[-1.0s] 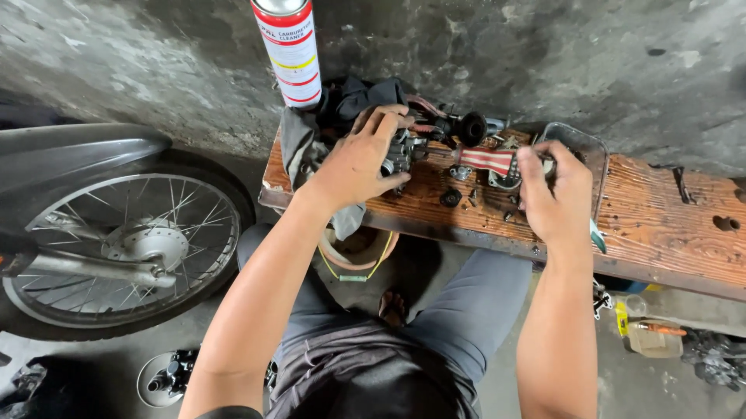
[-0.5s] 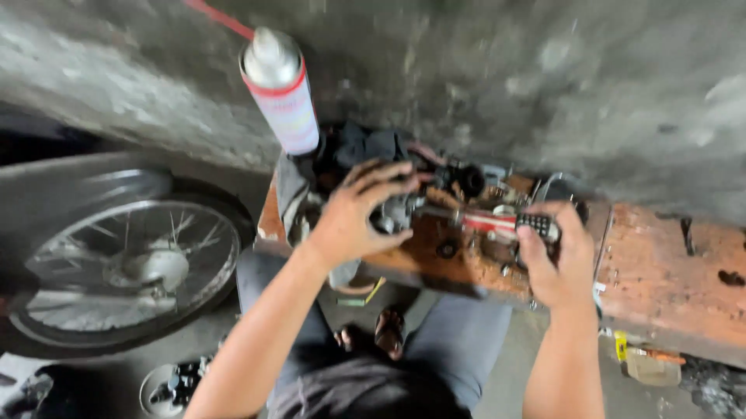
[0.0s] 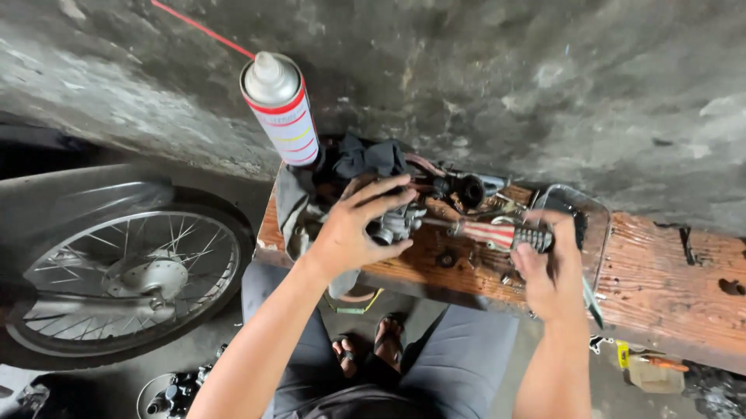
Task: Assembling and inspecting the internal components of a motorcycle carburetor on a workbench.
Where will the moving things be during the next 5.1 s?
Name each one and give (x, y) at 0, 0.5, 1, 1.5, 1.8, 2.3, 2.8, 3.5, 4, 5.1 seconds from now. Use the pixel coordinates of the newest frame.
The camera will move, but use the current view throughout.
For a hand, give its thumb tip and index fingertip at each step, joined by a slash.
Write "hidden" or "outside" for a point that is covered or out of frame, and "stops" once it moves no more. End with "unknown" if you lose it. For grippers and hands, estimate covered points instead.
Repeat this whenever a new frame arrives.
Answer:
silver carburetor body: (394, 220) (399, 209) (402, 211) (399, 212) (398, 212) (398, 212) (391, 211) (379, 213) (382, 208) (376, 208)
screwdriver with stars-and-stripes handle: (486, 233) (490, 214) (491, 217) (490, 217) (488, 216) (488, 221) (503, 207) (420, 177) (415, 183) (413, 186)
left hand: (410, 240)/(415, 197) (417, 226)/(422, 180) (418, 231)/(422, 183) (416, 231)/(421, 181) (416, 231)/(420, 183) (416, 231)/(419, 183) (408, 234)/(408, 184) (390, 237)/(381, 173) (389, 237)/(373, 178) (388, 232)/(359, 175)
right hand: (524, 243)/(526, 221) (540, 217)/(529, 213) (540, 213)/(528, 221) (535, 206)/(530, 238) (533, 216)/(520, 217) (517, 226)/(510, 221) (537, 220)/(534, 207) (438, 207)/(443, 179) (431, 217)/(439, 197) (458, 264)/(451, 267)

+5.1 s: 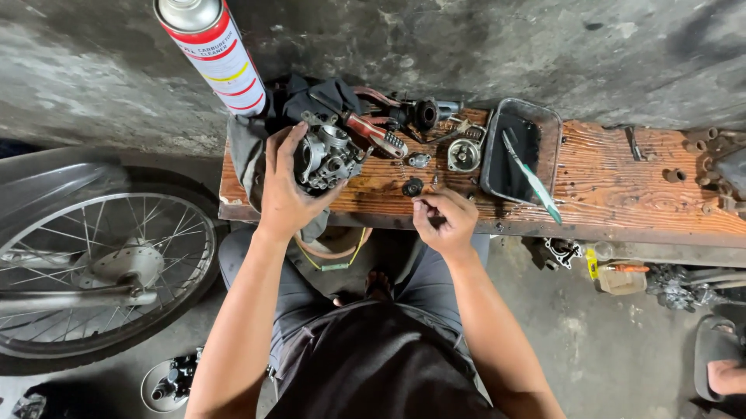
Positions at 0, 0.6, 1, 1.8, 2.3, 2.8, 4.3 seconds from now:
left hand: (345, 178)/(303, 122) (355, 184)/(306, 125) (352, 189)/(311, 131) (352, 187)/(313, 134) (350, 190)/(313, 137) (353, 189)/(307, 130) (423, 146)/(415, 87)
right hand: (417, 198)/(412, 203) (414, 134)/(406, 123) (412, 129)/(416, 133) (405, 133)/(399, 116) (405, 134)/(409, 114) (409, 127)/(415, 119) (461, 95)/(462, 82)

